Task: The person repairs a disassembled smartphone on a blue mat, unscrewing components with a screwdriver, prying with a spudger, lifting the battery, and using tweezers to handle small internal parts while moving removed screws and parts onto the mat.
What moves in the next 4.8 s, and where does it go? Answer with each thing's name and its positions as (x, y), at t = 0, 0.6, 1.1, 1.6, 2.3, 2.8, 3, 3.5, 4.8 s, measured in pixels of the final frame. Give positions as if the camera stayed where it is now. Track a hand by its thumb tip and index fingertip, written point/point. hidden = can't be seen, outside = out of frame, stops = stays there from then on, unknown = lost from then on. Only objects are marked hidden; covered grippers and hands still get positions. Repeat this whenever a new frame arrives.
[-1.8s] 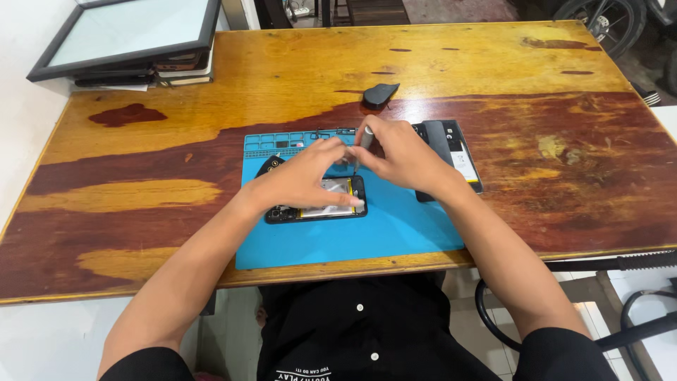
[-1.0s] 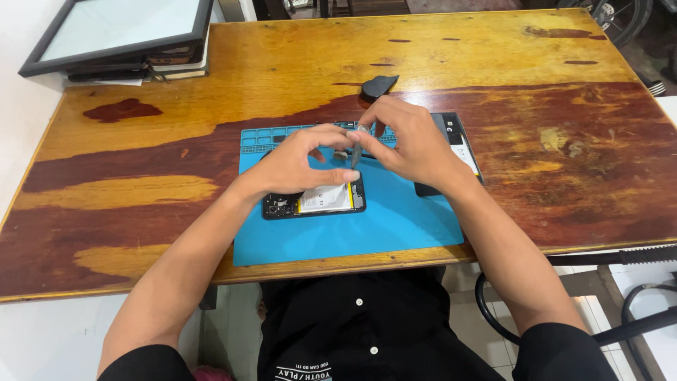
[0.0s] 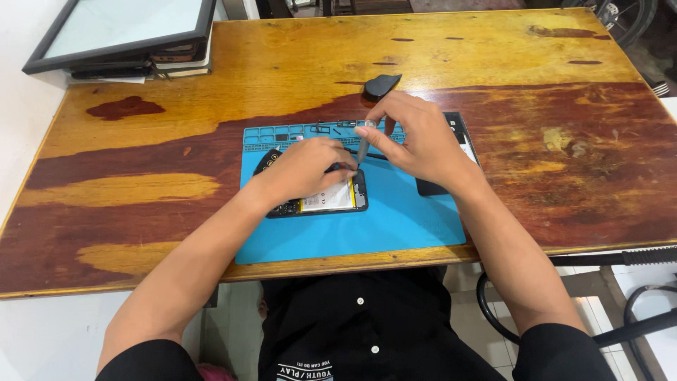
left hand: (350, 178)/(353, 171) (345, 170)/(349, 162) (348, 173)/(346, 167) (346, 168)/(345, 160) (332, 162)/(333, 153) (335, 156)/(333, 153) (350, 163)/(347, 147) (355, 159)/(329, 166) (350, 146)/(342, 142)

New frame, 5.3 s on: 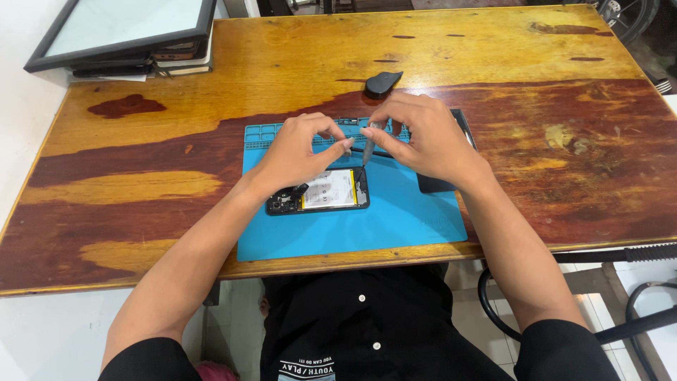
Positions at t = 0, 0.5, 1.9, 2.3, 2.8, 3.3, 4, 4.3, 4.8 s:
left hand: (350, 147)/(341, 145) (349, 150)/(342, 146) (363, 166)/(361, 155) (367, 172)/(356, 150) (363, 163)/(328, 166) (360, 162)/(331, 164) (356, 193)/(352, 164) (344, 173)/(346, 165) (344, 174)/(346, 165)

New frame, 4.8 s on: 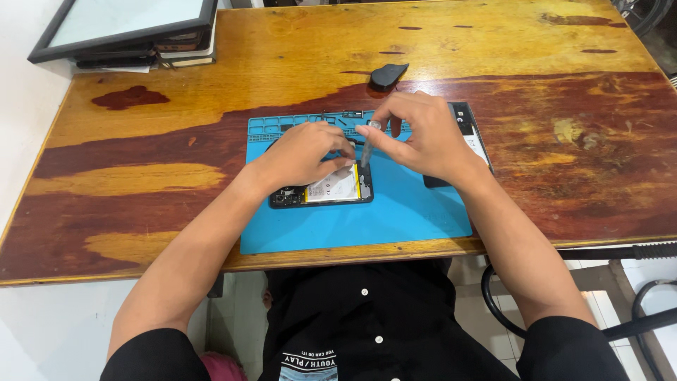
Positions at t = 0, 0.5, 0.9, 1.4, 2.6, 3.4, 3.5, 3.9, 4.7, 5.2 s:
left hand: (348, 168)/(350, 159) (349, 167)/(349, 160) (348, 168)/(350, 159) (359, 163)/(361, 157) (365, 177)/(344, 165) (358, 173)/(363, 135) (359, 183)/(360, 145) (354, 180)/(355, 174) (362, 179)/(359, 171) (340, 151)/(337, 143)

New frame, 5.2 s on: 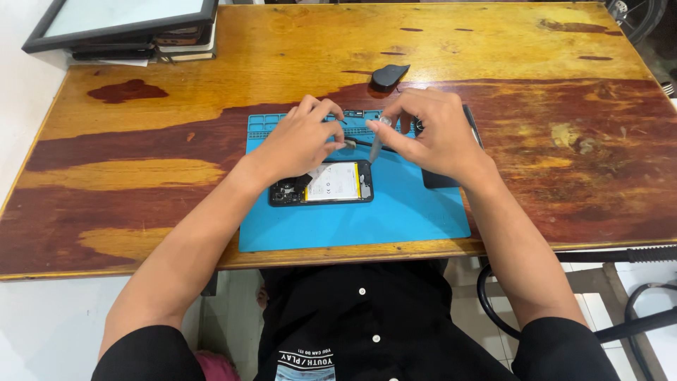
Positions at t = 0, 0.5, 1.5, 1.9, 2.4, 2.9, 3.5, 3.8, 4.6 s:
silver precision screwdriver: (378, 142) (375, 155) (375, 155) (373, 157) (372, 159) (372, 162) (372, 157) (373, 156) (372, 163)
left hand: (338, 150)/(336, 142) (336, 152)/(336, 144) (376, 172)/(374, 166) (375, 176)/(368, 168) (377, 187)/(375, 171) (372, 195)/(365, 183) (368, 164)/(378, 160) (373, 166)/(374, 161) (360, 189)/(367, 158)
right hand: (371, 125)/(385, 122) (365, 141)/(382, 138) (369, 140)/(383, 138) (373, 142)/(383, 139) (371, 145)/(384, 142) (370, 148)/(381, 146) (371, 142)/(381, 139) (372, 142)/(380, 136) (365, 151)/(378, 144)

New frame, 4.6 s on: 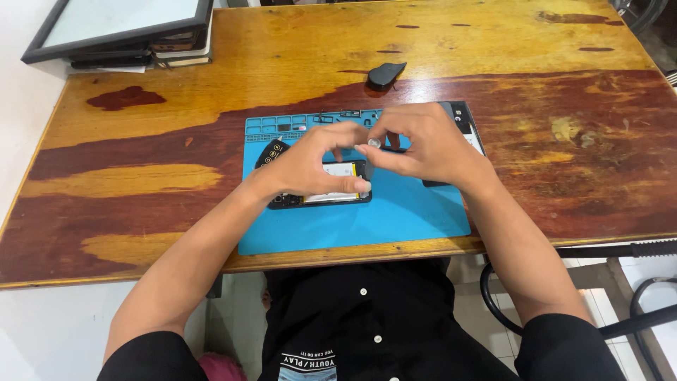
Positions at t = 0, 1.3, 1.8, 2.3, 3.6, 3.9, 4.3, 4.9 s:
silver precision screwdriver: (370, 163) (374, 162) (374, 163) (373, 163) (379, 151) (375, 158) stops
left hand: (360, 189)/(366, 158) (361, 199)/(372, 153) (369, 191)/(341, 174) (351, 188)/(356, 181) stops
right hand: (363, 151)/(376, 143) (366, 151)/(384, 147) (369, 153)/(386, 146) (368, 152)/(385, 146) (371, 139)/(389, 133) (368, 146)/(385, 142) stops

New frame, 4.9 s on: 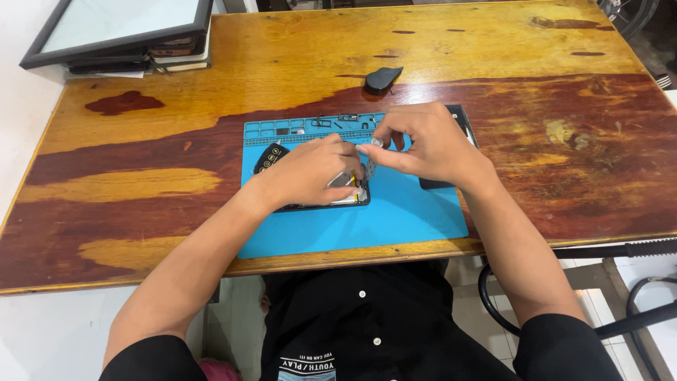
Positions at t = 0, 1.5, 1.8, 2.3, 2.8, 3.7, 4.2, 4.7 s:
silver precision screwdriver: (371, 164) (385, 145) (387, 142) (387, 146) (388, 144) (404, 112) (403, 116) (393, 130)
left hand: (352, 196)/(356, 181) (361, 199)/(364, 189) (364, 194)/(363, 188) (362, 196)/(365, 191) (367, 198)/(363, 188) (357, 187)/(362, 180) (338, 153)/(332, 147) (329, 157)/(326, 152)
right hand: (364, 151)/(380, 145) (386, 119)/(395, 121) (387, 118)/(397, 120) (389, 119)/(396, 122) (392, 116)/(399, 118) (414, 79)/(423, 89) (408, 83)/(420, 92) (391, 103)/(403, 107)

